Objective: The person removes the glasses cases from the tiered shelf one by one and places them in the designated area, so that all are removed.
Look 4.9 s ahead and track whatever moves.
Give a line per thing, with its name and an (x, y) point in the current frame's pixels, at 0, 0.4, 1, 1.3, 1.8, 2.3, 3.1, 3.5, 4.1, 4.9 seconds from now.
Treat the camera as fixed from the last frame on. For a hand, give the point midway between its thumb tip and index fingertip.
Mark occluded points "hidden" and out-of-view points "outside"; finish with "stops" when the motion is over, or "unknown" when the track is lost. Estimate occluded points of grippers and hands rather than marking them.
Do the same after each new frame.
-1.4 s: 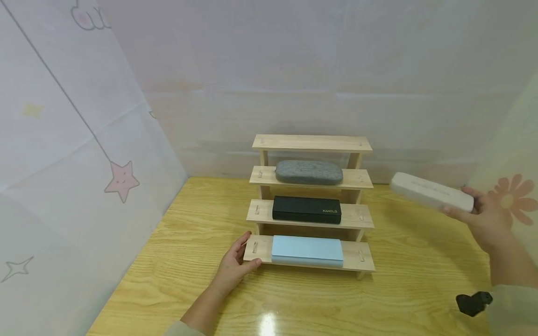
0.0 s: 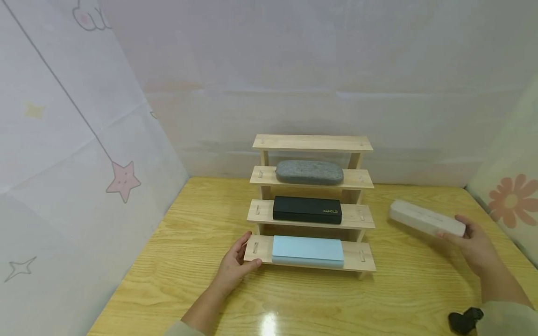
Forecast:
right hand: (442, 223) (441, 225) (440, 226) (442, 226) (442, 229) (444, 226) (438, 221) (437, 220) (439, 198) (404, 171)

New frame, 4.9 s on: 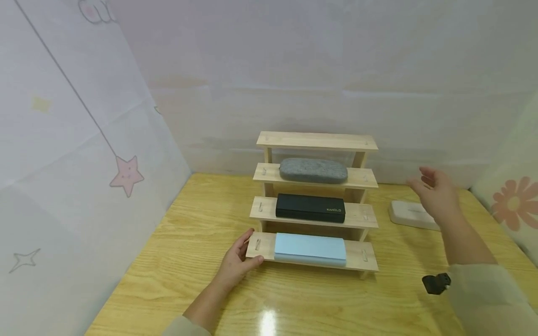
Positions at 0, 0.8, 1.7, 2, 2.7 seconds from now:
right hand: (409, 171) (363, 164) (324, 168) (319, 168) (317, 170)

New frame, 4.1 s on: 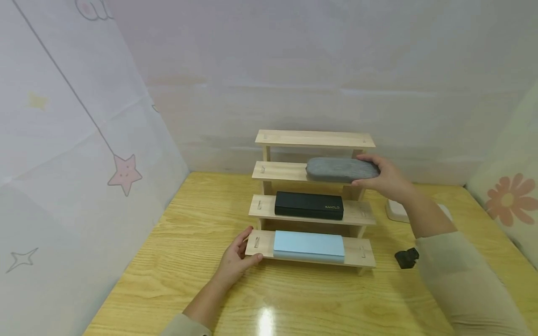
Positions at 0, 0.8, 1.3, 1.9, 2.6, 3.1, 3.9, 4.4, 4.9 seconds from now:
gray felt glasses case: (342, 170) (377, 169) (400, 174) (423, 185) (431, 206) (430, 219) (425, 233) (422, 232) (422, 228)
right hand: (347, 168) (382, 169) (405, 173) (427, 182) (438, 205) (437, 220) (430, 233) stops

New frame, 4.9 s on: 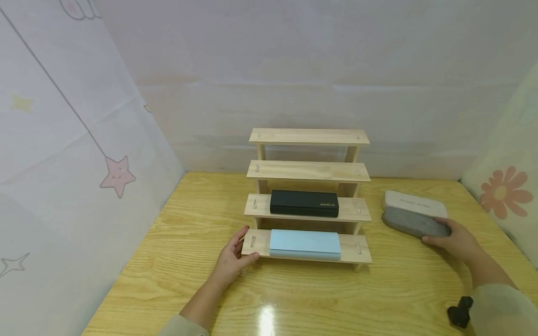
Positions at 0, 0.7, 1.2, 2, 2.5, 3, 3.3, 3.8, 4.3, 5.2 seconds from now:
right hand: (424, 226) (429, 219) (428, 207) (388, 194) (361, 195) (334, 201) (325, 203) (314, 204) (314, 206) (325, 205)

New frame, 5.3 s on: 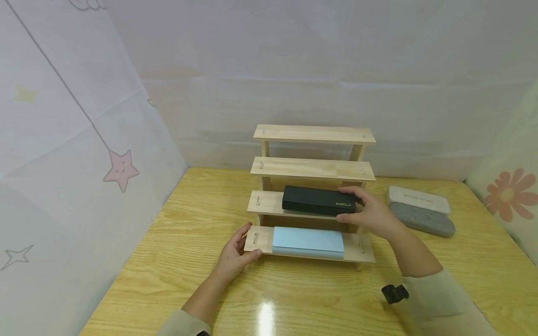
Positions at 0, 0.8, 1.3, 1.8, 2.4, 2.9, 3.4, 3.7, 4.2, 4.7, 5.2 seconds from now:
black glasses case: (319, 201) (337, 198) (357, 198) (378, 198) (403, 205) (421, 210) (433, 217) (433, 224) (429, 229) (427, 232) (425, 235)
right hand: (330, 203) (349, 201) (370, 201) (393, 204) (418, 211) (435, 217) (446, 226) (444, 231) (442, 234) (442, 237) (439, 238)

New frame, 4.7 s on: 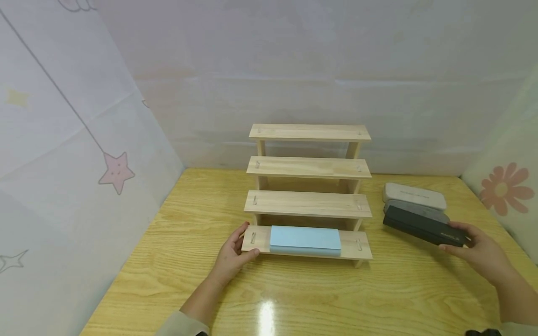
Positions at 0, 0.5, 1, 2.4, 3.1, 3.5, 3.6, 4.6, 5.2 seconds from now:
right hand: (438, 232) (435, 234) (435, 237) (436, 228) (414, 220) (388, 223) (377, 225) (335, 236) (319, 239)

